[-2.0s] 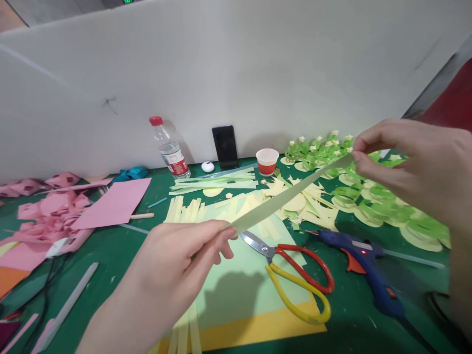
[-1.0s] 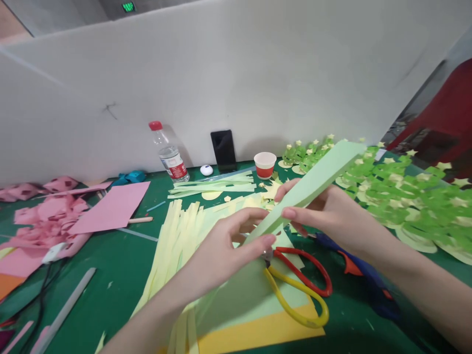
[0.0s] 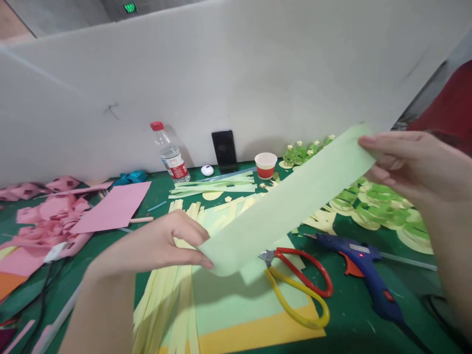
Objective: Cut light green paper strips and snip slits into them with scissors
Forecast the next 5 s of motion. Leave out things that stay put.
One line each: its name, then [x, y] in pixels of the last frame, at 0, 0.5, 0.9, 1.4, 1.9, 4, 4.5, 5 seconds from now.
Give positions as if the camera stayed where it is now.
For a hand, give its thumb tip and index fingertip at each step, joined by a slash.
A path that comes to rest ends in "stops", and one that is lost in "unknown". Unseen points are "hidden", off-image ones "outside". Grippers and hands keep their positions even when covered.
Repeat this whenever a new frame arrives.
light green paper strip: [288, 202] [268, 209] [269, 238] [265, 258] [267, 231] [272, 240] [289, 226] [256, 223]
left hand: [219, 267]/[202, 287] [234, 230]/[264, 215] [282, 245]/[280, 220] [291, 264]/[283, 253] [253, 237]/[255, 256] [248, 238]/[257, 251] [223, 228]/[226, 238] [183, 204]/[187, 211]
right hand: [350, 142]/[371, 158] [285, 207]/[319, 235] [284, 249]/[298, 256] [284, 244]/[281, 263] [327, 196]/[328, 217] unknown

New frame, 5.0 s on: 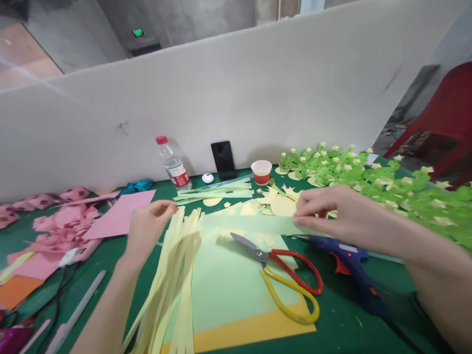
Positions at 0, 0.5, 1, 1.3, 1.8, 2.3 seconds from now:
light green paper strip: [247, 224] [247, 256] [220, 233] [187, 198] [193, 192] [198, 192]
scissors with red and yellow handles: [277, 270] [277, 270] [275, 271] [275, 266] [285, 230] [282, 254]
left hand: [185, 209]/[188, 215] [265, 275]/[267, 295] [218, 230]/[213, 249] [184, 196]/[176, 206] [183, 178]/[184, 185] [195, 180]/[197, 188]
right hand: [283, 215]/[294, 233] [243, 251]/[246, 257] [292, 284]/[272, 269] [294, 278]/[278, 268] [281, 246]/[271, 240] [305, 280]/[249, 260]

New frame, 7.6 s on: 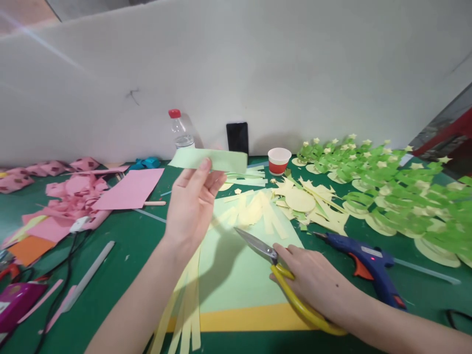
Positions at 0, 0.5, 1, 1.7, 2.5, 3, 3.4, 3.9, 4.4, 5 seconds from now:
light green paper strip: [209, 159] [248, 183] [285, 183] [272, 178] [290, 214] [315, 247] [284, 240] [296, 250] [292, 247] [285, 230]
left hand: [211, 159]/[208, 168] [257, 184]/[248, 194] [273, 233]/[266, 199] [254, 204]/[267, 202] [305, 254]/[298, 273] unknown
right hand: [278, 267]/[273, 255] [277, 236]/[273, 232] [299, 181]/[335, 219] [278, 157]/[280, 184] [277, 155]/[282, 170] [290, 155]/[293, 170] [272, 186]/[275, 209] [287, 211]/[309, 250] [279, 216]/[275, 239] [279, 226]/[287, 236]

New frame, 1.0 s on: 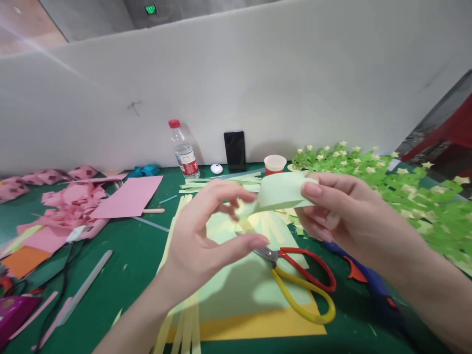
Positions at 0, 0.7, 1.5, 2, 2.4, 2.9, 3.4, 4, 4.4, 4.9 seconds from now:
light green paper strip: [277, 192] [265, 187] [284, 219] [309, 250] [279, 244] [290, 253] [286, 250] [279, 234] [285, 243] [284, 232]
left hand: [267, 237]/[261, 207] [250, 210]/[262, 209] [298, 256]/[292, 275] unknown
right hand: [289, 189]/[322, 223] [269, 169]/[272, 193] [271, 164]/[276, 178] [284, 164]/[287, 177] [267, 193]/[270, 214] [280, 216]/[302, 253] [274, 221]/[271, 243] [274, 231]/[282, 240] [279, 217]/[296, 244] [277, 225]/[289, 249]

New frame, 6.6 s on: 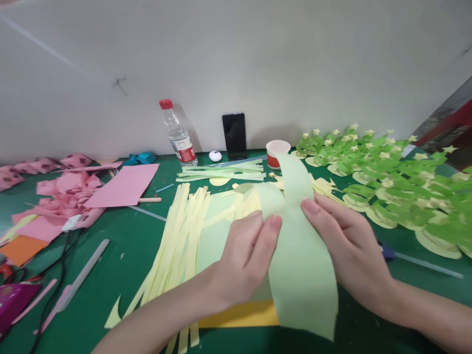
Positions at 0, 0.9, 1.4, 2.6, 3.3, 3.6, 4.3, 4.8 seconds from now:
light green paper strip: [296, 246] [291, 252] [294, 252] [292, 251] [295, 247] [295, 241] [297, 246] [296, 236]
left hand: [280, 216]/[270, 253] [271, 208]/[264, 242] [277, 212]/[270, 247] [269, 207]/[276, 245] [271, 209]/[260, 244] [277, 213]/[258, 249] [277, 214]/[264, 249] [280, 217]/[263, 255]
right hand: [292, 198]/[325, 235] [276, 225]/[284, 248] [279, 215]/[310, 246] [279, 218]/[306, 253] [286, 208]/[318, 242] [293, 207]/[319, 240] [293, 205]/[321, 246] [295, 207]/[324, 244]

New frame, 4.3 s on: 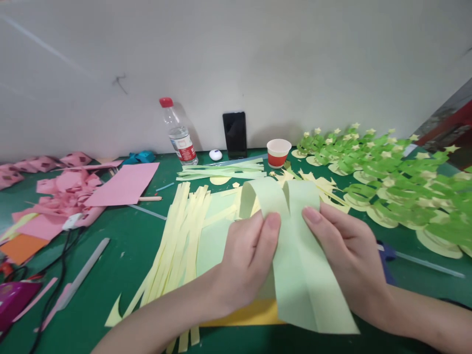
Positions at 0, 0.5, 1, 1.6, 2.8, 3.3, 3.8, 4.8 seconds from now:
light green paper strip: [299, 246] [297, 235] [286, 220] [311, 191] [248, 214] [275, 238] [284, 211] [290, 233]
narrow light green paper strip: hidden hidden hidden [251, 194] [189, 300] stops
left hand: [279, 213]/[266, 248] [281, 216]/[264, 254] [273, 209]/[260, 247] [270, 209]/[275, 256] [260, 217]/[236, 258] outside/[180, 332] [264, 211]/[288, 191] [307, 246]/[329, 214]
right hand: [294, 204]/[323, 245] [297, 206]/[326, 244] [291, 208]/[322, 242] [313, 194]/[337, 237] [267, 178]/[253, 217] [301, 143]/[328, 162] [278, 212]/[287, 228] [298, 224]/[322, 255]

